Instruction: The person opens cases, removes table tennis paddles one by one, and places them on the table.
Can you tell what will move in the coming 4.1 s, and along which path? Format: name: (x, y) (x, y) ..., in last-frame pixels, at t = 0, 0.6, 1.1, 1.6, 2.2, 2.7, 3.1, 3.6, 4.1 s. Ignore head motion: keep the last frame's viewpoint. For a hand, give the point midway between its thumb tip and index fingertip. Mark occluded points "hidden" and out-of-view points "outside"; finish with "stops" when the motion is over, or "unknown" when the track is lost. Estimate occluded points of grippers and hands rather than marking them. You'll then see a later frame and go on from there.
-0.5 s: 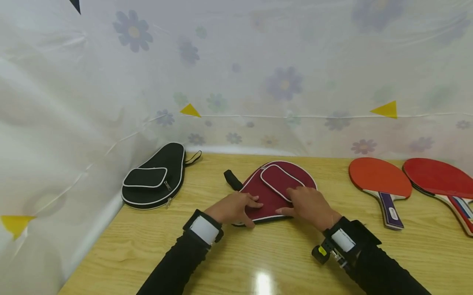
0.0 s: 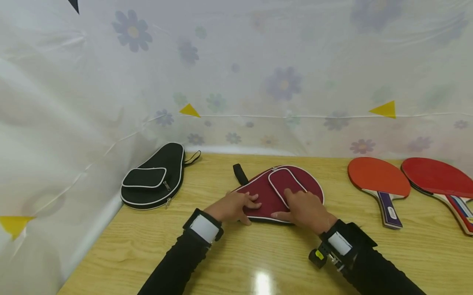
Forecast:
maroon paddle case with white piping: (275, 193) (279, 198) (281, 201) stops
left hand: (259, 215) (255, 211) (254, 208) (253, 209) (245, 186) (241, 181) (239, 182) (235, 183) (235, 186)

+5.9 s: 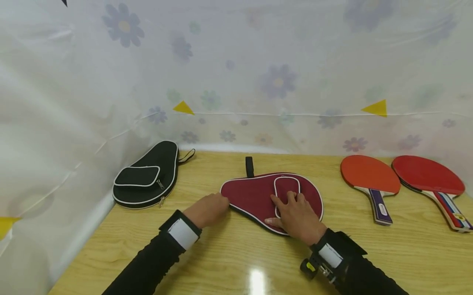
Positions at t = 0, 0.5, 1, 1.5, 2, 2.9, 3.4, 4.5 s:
maroon paddle case with white piping: (273, 202) (273, 202) (273, 202) (273, 203) (273, 205) (270, 206) (267, 213) (266, 217)
left hand: (225, 211) (232, 212) (240, 214) (241, 212) (238, 205) (234, 204) (215, 190) (236, 185)
right hand: (272, 209) (271, 208) (270, 209) (288, 201) (285, 209) (279, 214) (286, 212) (286, 209)

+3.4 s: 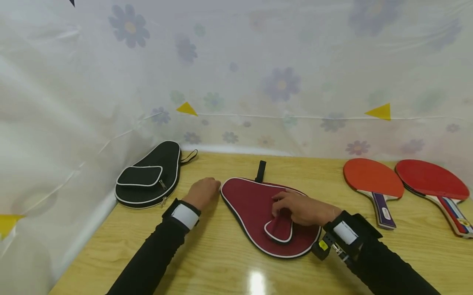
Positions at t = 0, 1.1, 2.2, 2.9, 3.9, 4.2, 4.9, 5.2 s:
maroon paddle case with white piping: (269, 216) (268, 219) (264, 210) (262, 206) (263, 204) (261, 204) (261, 197) (262, 193)
left hand: (217, 191) (238, 186) (273, 215) (265, 217) (269, 232) (269, 233) (269, 223) (269, 217)
right hand: (288, 214) (288, 212) (275, 214) (268, 215) (270, 217) (269, 232) (270, 221) (270, 215)

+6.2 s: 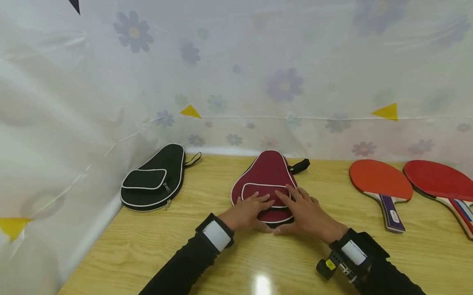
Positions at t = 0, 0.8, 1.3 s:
maroon paddle case with white piping: (265, 189) (253, 188) (237, 187)
left hand: (276, 216) (258, 214) (242, 211)
right hand: (277, 211) (286, 206) (287, 207)

